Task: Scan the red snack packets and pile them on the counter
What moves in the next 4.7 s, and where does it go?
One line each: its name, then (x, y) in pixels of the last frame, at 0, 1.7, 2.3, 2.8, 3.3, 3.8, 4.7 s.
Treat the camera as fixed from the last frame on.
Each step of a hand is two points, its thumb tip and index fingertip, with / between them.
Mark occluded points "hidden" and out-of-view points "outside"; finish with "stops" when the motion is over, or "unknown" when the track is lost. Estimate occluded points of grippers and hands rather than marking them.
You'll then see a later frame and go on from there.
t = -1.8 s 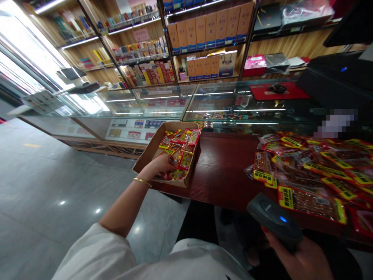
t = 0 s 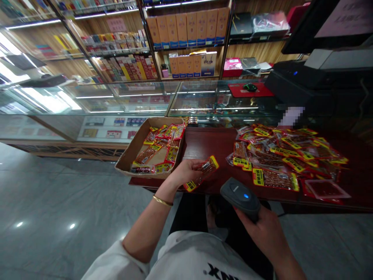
black barcode scanner: (240, 198) (266, 195) (243, 189) (226, 169) (234, 173) (252, 180) (243, 192)
yellow-ended red snack packet: (202, 173) (261, 153) stops
yellow-ended red snack packet: (146, 155) (146, 155) (147, 153) (151, 151) (142, 141) (195, 162) (198, 154)
left hand: (206, 178)/(212, 166) (248, 156)/(253, 153) (148, 159)/(145, 158) (149, 162)/(147, 157) (140, 139)/(151, 141) (194, 157)/(202, 156) (198, 155)/(202, 152)
right hand: (236, 207)/(235, 201) (257, 204)/(257, 202) (238, 201)/(238, 197) (219, 178)/(222, 178) (227, 184)/(228, 182) (245, 191)/(245, 189) (241, 202)/(239, 197)

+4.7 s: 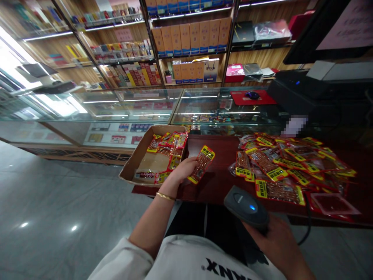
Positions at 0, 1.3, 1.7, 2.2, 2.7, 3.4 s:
black barcode scanner: (247, 207) (278, 214) (259, 200) (246, 194) (245, 195) (238, 207)
yellow-ended red snack packet: (201, 165) hidden (273, 154) stops
clear and red snack packet: (146, 176) (146, 176) (146, 176) (146, 178) (165, 169) (193, 164)
right hand: (245, 218)/(243, 212) (273, 221)/(271, 223) (253, 209)/(252, 207) (240, 206)/(239, 204) (239, 206)/(241, 202) (237, 218)/(235, 210)

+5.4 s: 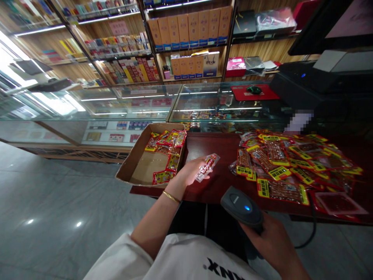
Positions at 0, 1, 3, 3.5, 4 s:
black barcode scanner: (242, 207) (242, 207) (242, 201) stops
clear and red snack packet: (207, 167) (208, 168) (282, 145) stops
red-bordered square snack packet: (163, 177) (163, 177) (164, 175) (171, 163) (181, 162)
left hand: (208, 164)/(212, 160) (209, 164)/(212, 163) (159, 178)/(159, 174) (168, 167)/(171, 161) (176, 166)/(181, 163)
right hand: (242, 219)/(240, 210) (244, 217)/(242, 208) (239, 212)/(238, 205) stops

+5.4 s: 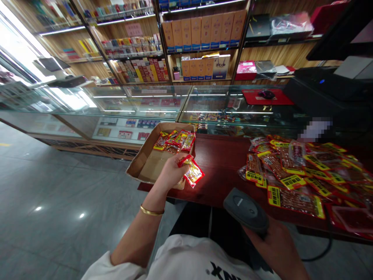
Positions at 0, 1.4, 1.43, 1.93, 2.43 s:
black barcode scanner: (246, 209) (286, 227) (290, 229) (313, 244) (297, 232)
red-bordered square snack packet: (192, 171) (271, 158) (279, 159) (299, 143) (287, 143)
left hand: (189, 168)/(192, 161) (269, 160)/(267, 153) (275, 160)/(274, 153) (299, 148)/(298, 143) (292, 151)/(288, 143)
right hand: (245, 222)/(243, 212) (283, 237)/(279, 232) (285, 238)/(282, 235) (307, 253)/(302, 252) (290, 240)/(286, 236)

